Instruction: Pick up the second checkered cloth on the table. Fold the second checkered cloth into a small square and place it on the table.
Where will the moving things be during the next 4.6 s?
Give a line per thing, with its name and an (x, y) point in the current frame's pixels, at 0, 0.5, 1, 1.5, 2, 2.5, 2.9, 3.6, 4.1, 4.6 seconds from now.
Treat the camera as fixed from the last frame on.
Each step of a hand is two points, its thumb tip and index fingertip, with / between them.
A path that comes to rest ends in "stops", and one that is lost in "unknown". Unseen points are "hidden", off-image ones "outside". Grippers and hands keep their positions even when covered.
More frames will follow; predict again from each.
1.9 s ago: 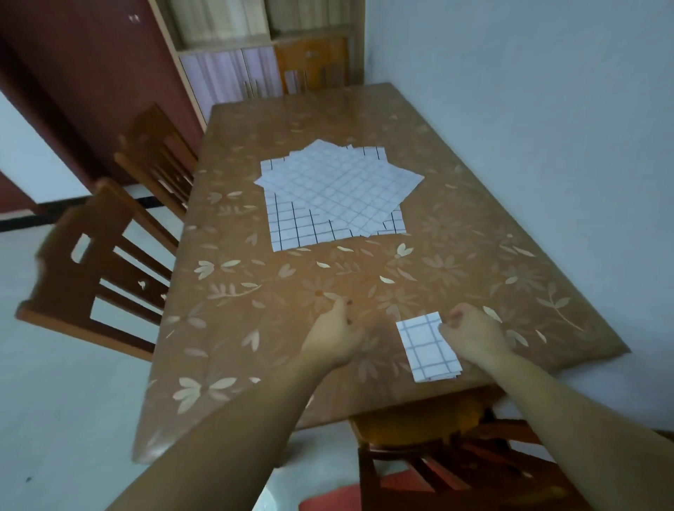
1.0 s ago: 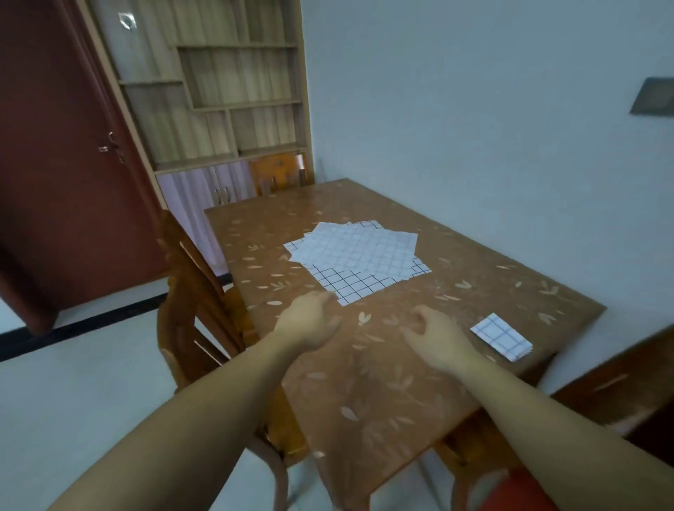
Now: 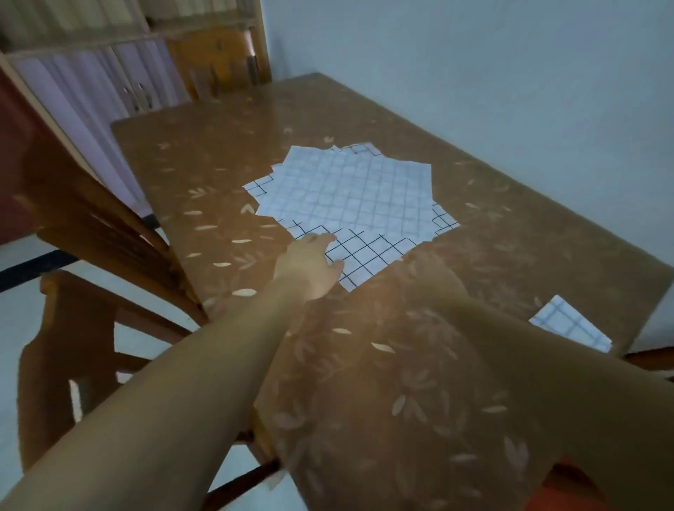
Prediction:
white cloth with pale grey checks: (353, 192) (354, 193) (351, 196) (360, 221) (340, 304) (306, 398) outside outside outside outside
left hand: (340, 257)/(332, 233) (354, 218)/(341, 203) (344, 214)/(340, 211) (342, 221)/(343, 236) (349, 228)/(348, 240) (389, 451)/(345, 439) unknown
right hand: (388, 290)/(397, 287) (378, 226)/(391, 209) (378, 220)/(382, 209) (384, 237)/(382, 251) (379, 284)/(393, 309) (395, 477)/(467, 472) unknown

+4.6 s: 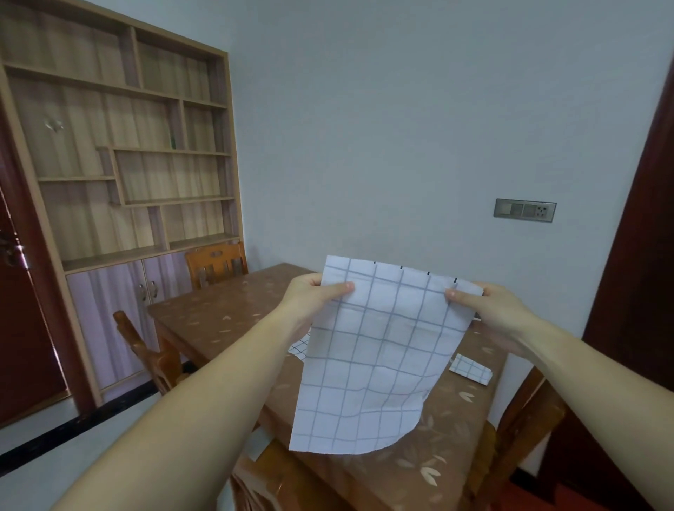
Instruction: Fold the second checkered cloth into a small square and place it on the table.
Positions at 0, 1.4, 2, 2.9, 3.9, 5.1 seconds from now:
white cloth with pale grey checks: (377, 353) (395, 374) (401, 377) (416, 379) (424, 344) (410, 363)
left hand: (352, 285)/(352, 284) (351, 270)/(356, 278) (349, 279)/(355, 283) (431, 260)/(426, 266) (389, 283)/(378, 280) (394, 314)/(382, 315)
right hand: (444, 292)/(440, 292) (448, 284)/(443, 288) (459, 270)/(446, 284) (428, 286)/(432, 308) (435, 293)/(429, 300) (467, 317)/(480, 323)

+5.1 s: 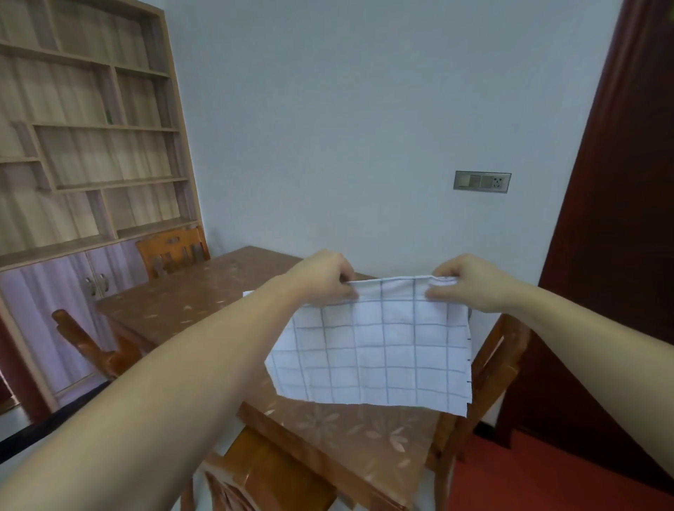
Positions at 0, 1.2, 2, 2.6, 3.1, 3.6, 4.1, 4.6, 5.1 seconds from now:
white cloth with pale grey checks: (371, 342) (371, 332) (384, 359) (400, 357) (404, 310) (391, 316) (380, 358) (353, 350) (394, 283)
left hand: (354, 294)/(341, 295) (351, 262)/(359, 270) (329, 299)/(333, 316) (342, 321)/(313, 292) (341, 271)/(344, 252) (349, 266)/(345, 271) (380, 255)/(380, 273) (374, 254)/(377, 266) (303, 243)/(343, 275)
right hand: (426, 292)/(438, 297) (447, 299)/(433, 288) (415, 318)/(408, 313) (442, 305)/(463, 287) (463, 276)/(459, 257) (471, 297)/(475, 302) (385, 275)/(399, 296) (397, 350)/(398, 350) (431, 260)/(420, 263)

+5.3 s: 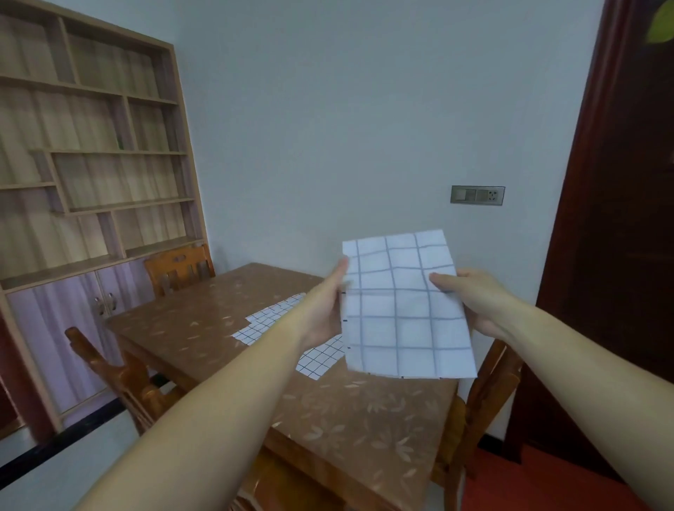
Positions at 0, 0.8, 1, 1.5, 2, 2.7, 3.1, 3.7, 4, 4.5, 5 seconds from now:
white cloth with pale grey checks: (403, 307) (389, 308) (387, 306) (384, 319) (377, 355) (392, 349) (389, 333) (386, 306) (384, 290) (377, 310) (389, 349)
left hand: (347, 258)/(377, 285) (361, 276)/(338, 254) (349, 266)/(350, 257) (348, 292)/(352, 282) (392, 309)/(380, 321) (384, 303)/(356, 322) (370, 294)/(336, 321) (363, 296)/(369, 301) (353, 299)/(365, 291) (341, 274)/(357, 295) (373, 310)/(380, 316)
right hand: (429, 279)/(423, 282) (432, 282)/(430, 256) (432, 282)/(428, 267) (436, 294)/(431, 297) (403, 295)/(399, 307) (405, 261)/(417, 289) (437, 236)/(405, 273) (401, 298)/(393, 309) (411, 297)/(395, 294) (420, 294)/(401, 303) (371, 291)/(399, 319)

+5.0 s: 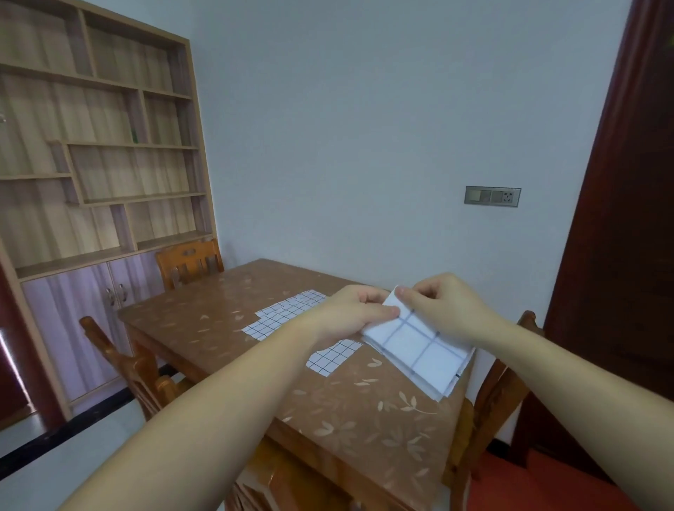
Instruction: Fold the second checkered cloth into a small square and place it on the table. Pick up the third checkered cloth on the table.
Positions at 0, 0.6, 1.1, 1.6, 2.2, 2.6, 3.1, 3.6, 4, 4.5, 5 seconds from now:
white cloth with pale grey checks: (418, 346) (360, 315) (343, 353) (326, 361) (307, 375) (306, 404) (305, 408) stops
white cloth with black checks: (331, 354) (331, 354) (331, 354) (331, 354) (331, 354) (331, 354) (331, 354) (331, 354) (331, 354) (331, 354) (302, 330)
left hand: (398, 306)/(404, 312) (326, 287)/(319, 312) (319, 337)/(319, 349) (301, 366)/(304, 362) (282, 376)/(285, 375) (281, 399)/(282, 400) (283, 399)/(278, 403) (257, 310)/(260, 311) (254, 305)/(260, 298) (279, 329)/(284, 319) (281, 336)/(286, 327)
right hand: (396, 287)/(425, 316) (376, 311)/(373, 318) (347, 369)/(345, 367) (339, 375)/(334, 369) (317, 392)/(314, 386) (313, 418)/(314, 414) (317, 418)/(315, 421) (304, 336)/(304, 340) (286, 322)/(302, 323) (310, 342)/(328, 339) (311, 348)/(325, 346)

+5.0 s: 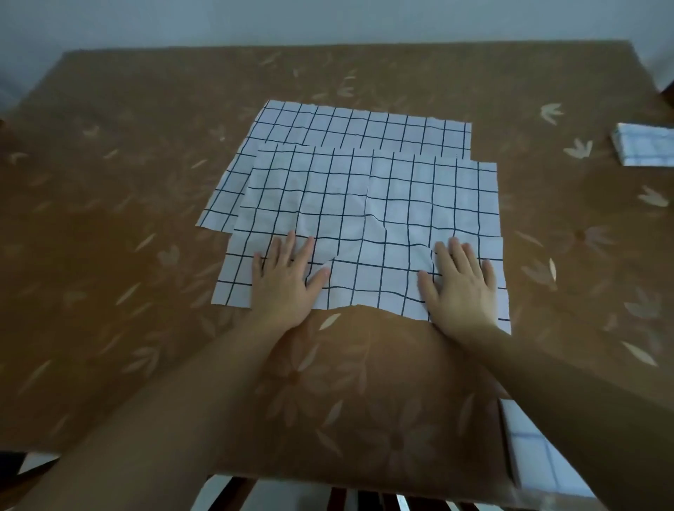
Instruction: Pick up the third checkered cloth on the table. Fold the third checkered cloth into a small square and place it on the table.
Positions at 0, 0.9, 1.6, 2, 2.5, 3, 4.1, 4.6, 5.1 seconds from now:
white cloth with black checks: (365, 232) (391, 317) (267, 463) hidden hidden hidden hidden hidden hidden
left hand: (325, 266)/(310, 234) (359, 286)/(363, 267) unknown
right hand: (423, 270)/(437, 247) (429, 307)/(470, 351) (409, 364)/(442, 333) unknown

